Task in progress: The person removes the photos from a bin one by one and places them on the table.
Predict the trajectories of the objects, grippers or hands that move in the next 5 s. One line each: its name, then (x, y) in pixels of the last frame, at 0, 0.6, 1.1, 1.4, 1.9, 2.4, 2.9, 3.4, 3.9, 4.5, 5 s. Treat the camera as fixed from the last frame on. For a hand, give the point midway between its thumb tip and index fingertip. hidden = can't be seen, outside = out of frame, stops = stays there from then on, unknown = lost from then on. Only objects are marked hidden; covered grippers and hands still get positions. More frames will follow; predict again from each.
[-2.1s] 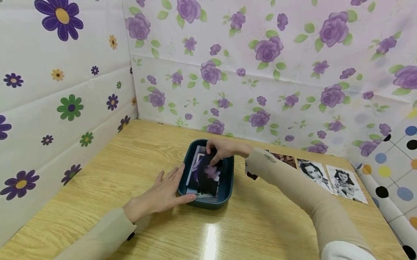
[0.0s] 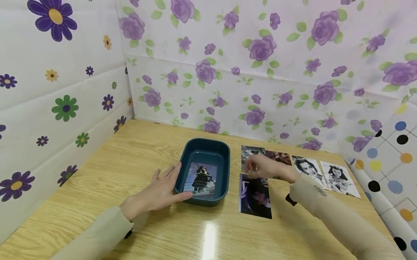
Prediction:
bluish photo of a figure in a dark dress: (201, 179) (201, 179) (200, 179) (200, 179) (197, 175) (211, 158) (260, 172) (295, 203) (288, 202) stops
right hand: (243, 173) (208, 159) (202, 173) (201, 174) (200, 168) (214, 150) (259, 162) (290, 188) (282, 190) (273, 181) (234, 148)

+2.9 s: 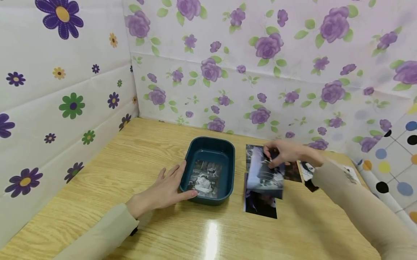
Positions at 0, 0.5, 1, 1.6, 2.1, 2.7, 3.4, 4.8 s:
bluish photo of a figure in a dark dress: (266, 172) (301, 203) (294, 202) stops
black-and-white photo of a figure in a white dress: (205, 178) (205, 178) (205, 178) (205, 178) (205, 178) (205, 178) (203, 178) (238, 158)
right hand: (265, 162) (296, 188) (287, 190) (279, 181) (239, 147) (210, 162) (207, 171) (238, 149)

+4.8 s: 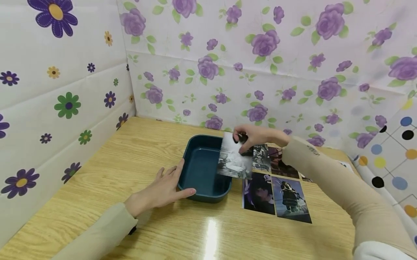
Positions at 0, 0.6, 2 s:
black-and-white photo of a figure in a white dress: (235, 155) (306, 185) hidden
right hand: (236, 147) (301, 170) unknown

